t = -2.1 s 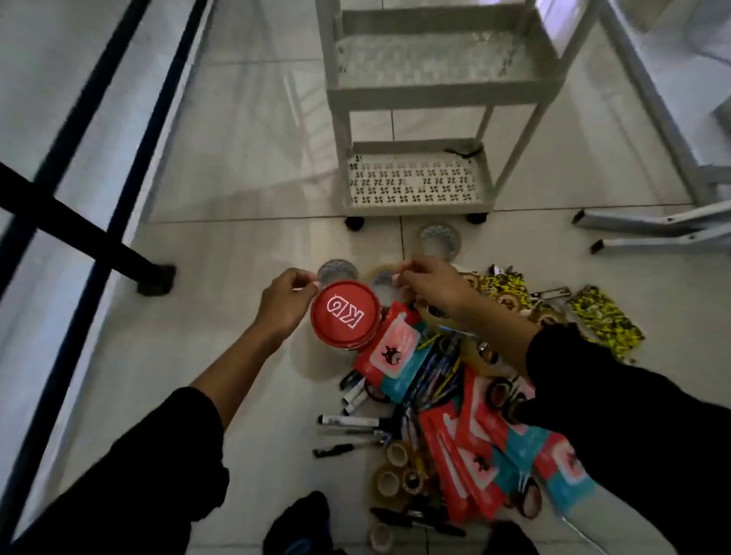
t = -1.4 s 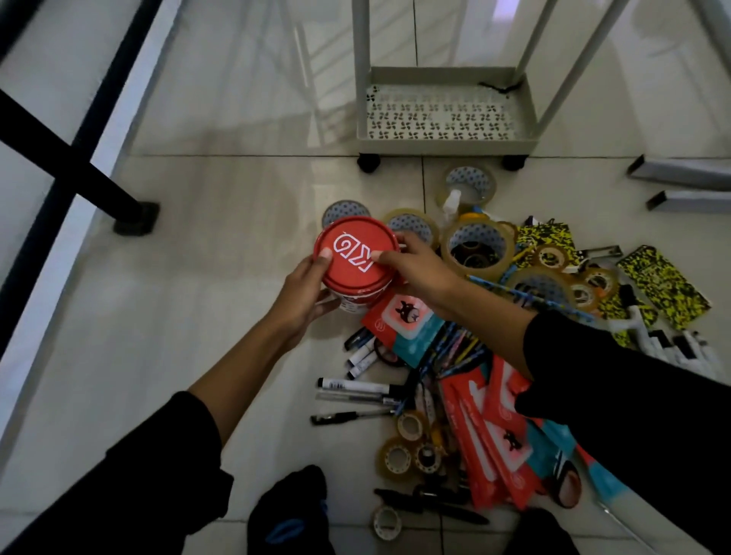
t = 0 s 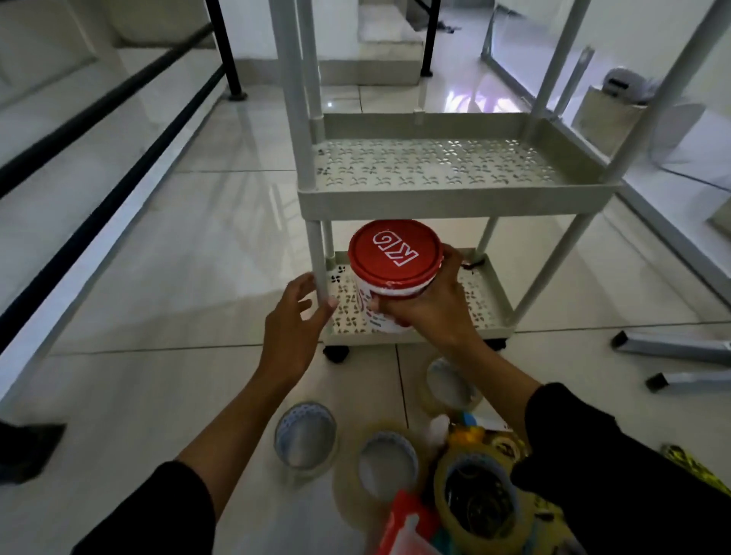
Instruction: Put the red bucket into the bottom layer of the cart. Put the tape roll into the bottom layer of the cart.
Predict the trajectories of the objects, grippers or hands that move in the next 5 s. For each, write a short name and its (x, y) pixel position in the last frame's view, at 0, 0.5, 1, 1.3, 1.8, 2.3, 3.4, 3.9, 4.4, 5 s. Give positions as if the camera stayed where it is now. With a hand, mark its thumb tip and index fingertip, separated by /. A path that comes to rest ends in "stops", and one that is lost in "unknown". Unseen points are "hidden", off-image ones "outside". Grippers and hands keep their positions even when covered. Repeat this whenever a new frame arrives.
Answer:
red bucket with lid: (394, 272) (358, 261) (355, 256) (355, 258) (354, 268) stops
whitish clear tape roll: (306, 438) (306, 438) (306, 438) (306, 438) (306, 438) (306, 441) (337, 437) (344, 444) stops
large yellowish tape roll: (386, 466) (386, 466) (386, 466) (386, 466) (386, 466) (386, 466) (350, 471) (350, 483) (352, 483) (347, 484)
left hand: (335, 300)/(318, 276) (329, 296)/(329, 282) (329, 297)/(327, 282) (324, 299)/(317, 278) (287, 405)/(286, 391) (283, 445)/(284, 437) (308, 436)/(307, 420) (318, 441)/(315, 426) (323, 437)/(318, 425) (314, 423)/(323, 419)
right hand: (366, 303)/(427, 241) (335, 278)/(387, 245) (328, 275)/(383, 243) (341, 286)/(395, 253) (368, 399)/(368, 393) (378, 432)/(376, 423) (387, 417)/(382, 412) (468, 435)/(472, 427) (430, 450)/(432, 434) (366, 412)/(373, 417)

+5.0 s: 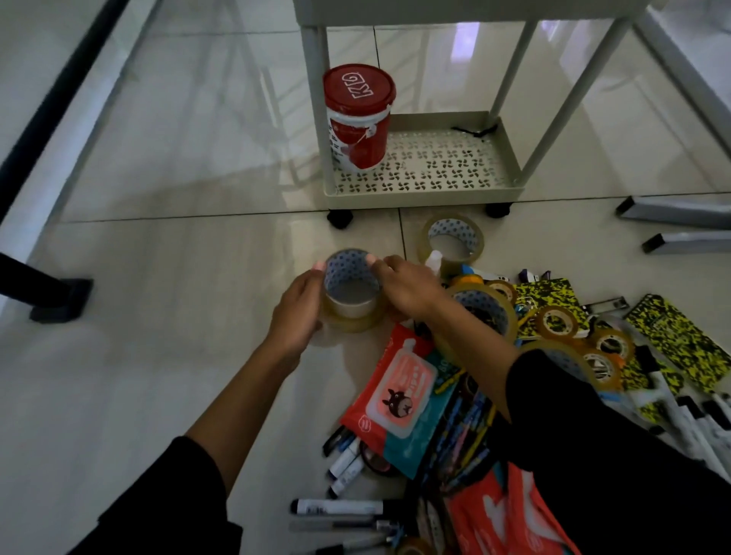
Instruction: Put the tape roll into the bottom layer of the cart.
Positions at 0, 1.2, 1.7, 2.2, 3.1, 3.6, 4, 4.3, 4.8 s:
whitish clear tape roll: (352, 281) (399, 138) (406, 64) (365, 59) (353, 61) (362, 47) stops
large yellowish tape roll: (353, 317) (390, 192) (396, 109) (368, 83) (355, 85) (359, 80) stops
left hand: (322, 264)/(330, 269) (342, 105)/(358, 131) (339, 101)/(320, 79) (329, 103)/(323, 93) (329, 102)/(323, 89) (328, 105)/(318, 87) (353, 186)/(348, 173) (428, 284)/(426, 281) (455, 310)/(444, 316)
right hand: (370, 255)/(377, 268) (439, 156)/(423, 151) (440, 90)/(431, 80) (393, 31)/(398, 37) (377, 51)/(391, 50) (399, 76)/(397, 73) (472, 183)/(459, 182) (544, 266)/(532, 260) (499, 314)/(503, 301)

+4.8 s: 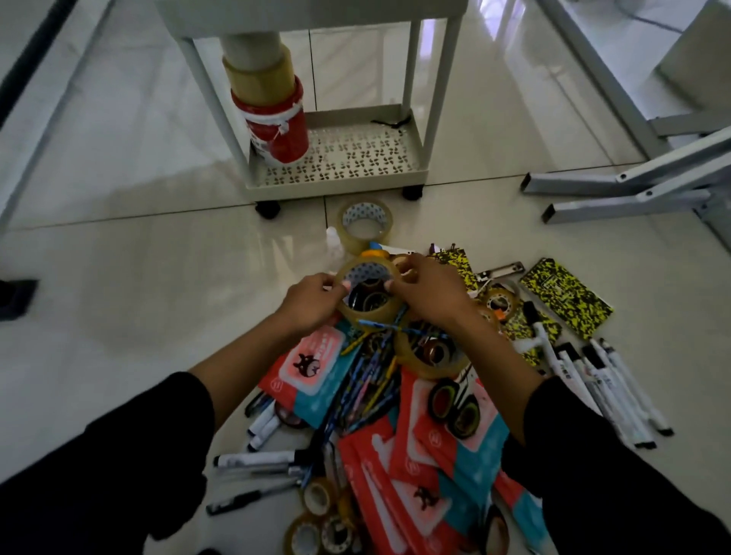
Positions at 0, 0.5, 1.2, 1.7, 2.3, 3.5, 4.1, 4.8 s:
large yellowish tape roll: (369, 289) (373, 281) (380, 277) (376, 284) (366, 290) (331, 146) (336, 152) (328, 142)
large yellowish tape roll: (432, 347) (432, 347) (440, 341) (460, 290) (379, 248) (332, 113) (335, 123) (329, 114)
left hand: (349, 279)/(346, 286) (347, 266)/(341, 259) (352, 259)/(351, 255) (351, 268)/(350, 256) (333, 252)/(353, 245) (297, 102)/(317, 105) (310, 121)/(322, 127) (316, 189)/(325, 192)
right hand: (385, 279)/(395, 269) (402, 269)/(402, 265) (455, 323)/(472, 304) (486, 267)/(490, 263) (416, 219)/(406, 224) (348, 103)/(353, 105) (342, 100)/(362, 115) (319, 150)/(360, 98)

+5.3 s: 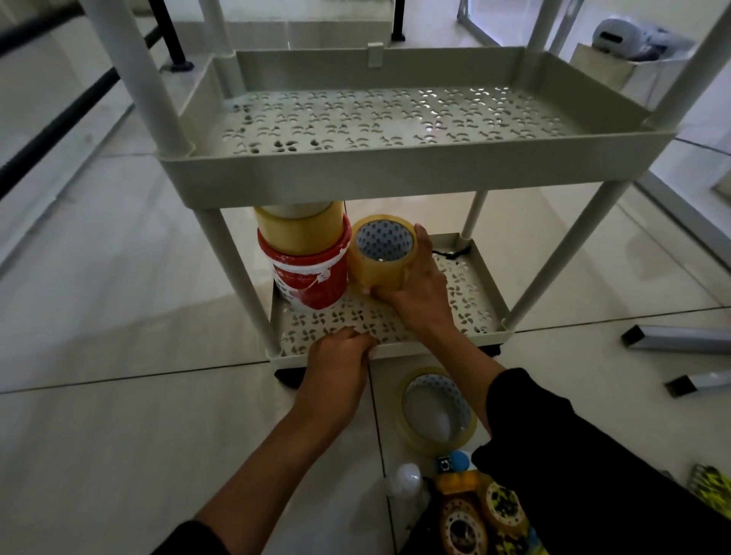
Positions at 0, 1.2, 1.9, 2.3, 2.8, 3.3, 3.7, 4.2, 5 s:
thin yellowish clear tape roll: (435, 411) (437, 415) (447, 365) (430, 306) (403, 227) (389, 226) (387, 225) (386, 225) (392, 229)
left hand: (363, 353)/(377, 349) (403, 417)/(398, 402) (397, 356)/(395, 340) (364, 310)/(367, 296) (272, 296)/(239, 272) (253, 301)/(237, 278) (253, 302)/(239, 279) (254, 304)/(239, 279) (258, 312)/(239, 274)
right hand: (360, 287)/(417, 225) (464, 402)/(461, 385) (461, 363)/(471, 327) (410, 336)/(454, 272) (382, 244)/(429, 208) (367, 246)/(421, 204) (367, 263)/(419, 207) (363, 259)/(421, 206) (390, 273)/(448, 221)

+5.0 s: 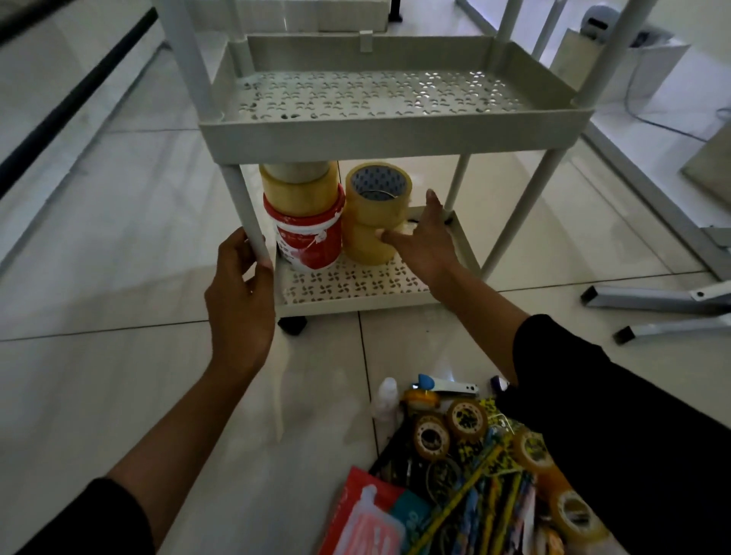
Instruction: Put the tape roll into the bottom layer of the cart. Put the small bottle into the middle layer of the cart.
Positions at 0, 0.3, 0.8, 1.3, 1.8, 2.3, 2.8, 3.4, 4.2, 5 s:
small clear spray bottle: (385, 398) (385, 398) (385, 398) (384, 393) (394, 398) (408, 424) (416, 312) outside (244, 25) outside
left hand: (268, 257)/(252, 227) (278, 311)/(266, 280) (358, 447)/(360, 421) (402, 400)/(382, 367) (401, 400)/(390, 374) (429, 432)/(405, 386) (437, 334)/(404, 287) (183, 19)/outside (183, 22)/outside (183, 39)/outside
right hand: (378, 233)/(429, 191) (414, 301)/(423, 272) (541, 487)/(532, 466) outside/(602, 546) outside/(598, 554) outside/(520, 486) (383, 362)/(407, 320) outside (233, 43)/(256, 22) (259, 39)/(284, 18)

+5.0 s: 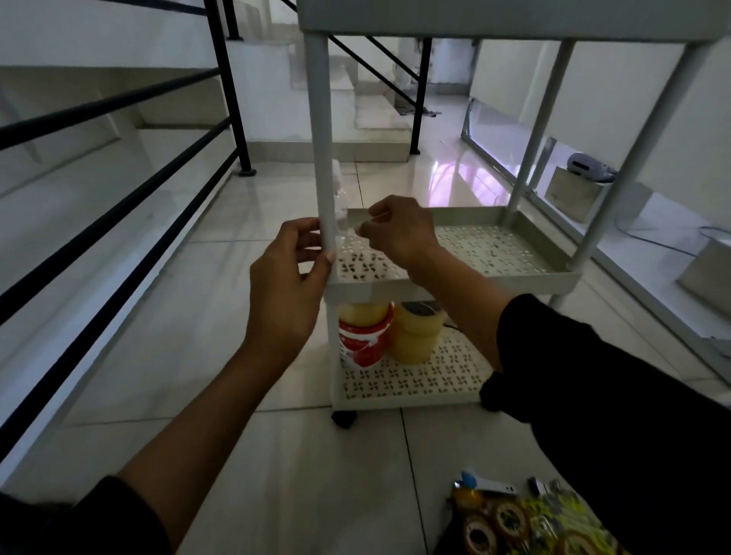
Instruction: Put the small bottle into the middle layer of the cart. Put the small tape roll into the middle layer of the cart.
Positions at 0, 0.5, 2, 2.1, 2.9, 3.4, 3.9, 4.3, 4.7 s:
small amber tape roll: (479, 536) (479, 536) (489, 529) (487, 531) (453, 530) (442, 523) (466, 508) (486, 337) (454, 227)
small amber tape roll: (509, 520) (509, 520) hidden hidden (479, 531) (485, 520) (485, 504) (507, 331) (471, 222)
left hand: (335, 249)/(322, 218) (391, 387)/(394, 375) outside/(470, 518) outside/(468, 519) (447, 518)/(454, 517) (435, 512)/(444, 513) (458, 480)/(479, 492) (465, 319)/(484, 317) (440, 229)/(457, 226)
right hand: (358, 227)/(371, 210) (506, 402)/(501, 395) outside/(491, 494) outside/(489, 496) (475, 547)/(484, 502) (479, 538)/(486, 495) (470, 528)/(479, 468) (489, 354)/(499, 301) (456, 231)/(469, 205)

